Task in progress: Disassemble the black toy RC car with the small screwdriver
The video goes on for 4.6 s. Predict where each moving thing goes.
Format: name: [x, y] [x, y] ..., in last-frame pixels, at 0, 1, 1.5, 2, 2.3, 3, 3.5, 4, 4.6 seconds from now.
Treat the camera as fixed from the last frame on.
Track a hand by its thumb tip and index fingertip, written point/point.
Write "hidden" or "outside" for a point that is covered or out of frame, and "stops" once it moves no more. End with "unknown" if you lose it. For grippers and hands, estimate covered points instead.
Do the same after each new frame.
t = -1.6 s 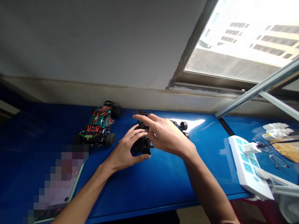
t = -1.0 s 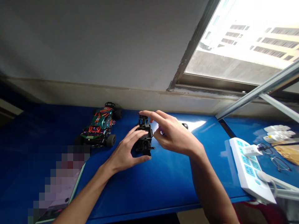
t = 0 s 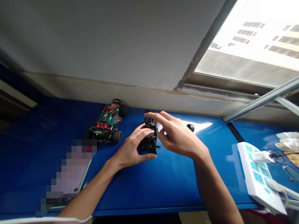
right hand: [162, 132]/[145, 115] [162, 129]/[144, 115] [159, 135]/[140, 119] [157, 132]/[143, 121] [155, 133]/[142, 123] [155, 131]/[145, 126] [158, 131]/[142, 117] [158, 133]/[144, 118] [160, 133]/[143, 119]

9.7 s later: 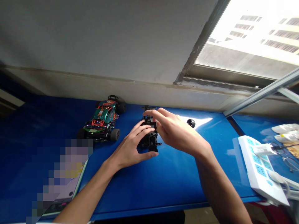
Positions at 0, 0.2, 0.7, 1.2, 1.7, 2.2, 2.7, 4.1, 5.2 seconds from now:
right hand: [161, 126]/[144, 115] [158, 127]/[144, 115] [158, 125]/[145, 116] [160, 127]/[141, 111] [160, 128]/[139, 110] [158, 128]/[141, 112] [159, 126]/[142, 111] [160, 128]/[139, 112] [163, 128]/[142, 109]

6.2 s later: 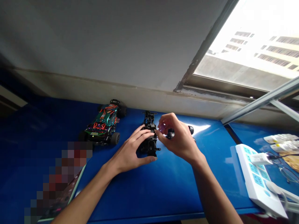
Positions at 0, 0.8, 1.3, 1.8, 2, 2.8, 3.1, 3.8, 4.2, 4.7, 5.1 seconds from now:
small purple screwdriver: [162, 127] [162, 133] [162, 134] [163, 135] [165, 133] [162, 130] stops
right hand: [158, 132]/[158, 124] [160, 136]/[163, 128] [161, 137]/[161, 125] [159, 136]/[160, 127] [164, 135]/[161, 125] [158, 133]/[163, 124] [157, 135]/[160, 124] [159, 134]/[164, 122] [159, 134]/[165, 122] [160, 135]/[162, 123] [159, 135]/[162, 123]

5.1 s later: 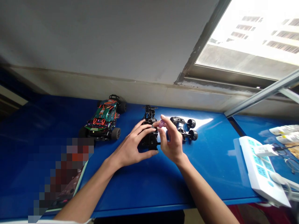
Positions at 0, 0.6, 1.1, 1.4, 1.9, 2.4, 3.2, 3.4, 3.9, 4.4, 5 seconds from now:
right hand: [160, 129]/[162, 116] [156, 129]/[158, 119] [158, 128]/[158, 117] [155, 129]/[157, 119] [157, 129]/[157, 118] [159, 129]/[158, 117] [159, 129]/[157, 117] [157, 129]/[157, 117] [156, 128]/[157, 119] [156, 129]/[154, 119] [157, 130]/[156, 118]

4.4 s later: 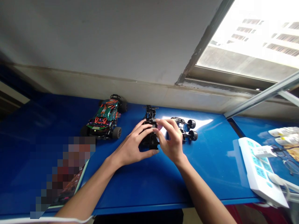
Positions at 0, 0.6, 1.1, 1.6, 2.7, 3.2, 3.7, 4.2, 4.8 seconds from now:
left hand: [156, 152]/[157, 131] [156, 152]/[157, 131] [156, 152]/[156, 130] [157, 153]/[153, 128] stops
right hand: [157, 128]/[155, 119] [158, 130]/[158, 118] [159, 131]/[157, 119] [162, 130]/[164, 115] [160, 128]/[161, 117] [160, 129]/[161, 115] [161, 129]/[163, 114] [158, 129]/[160, 118] [158, 129]/[159, 120]

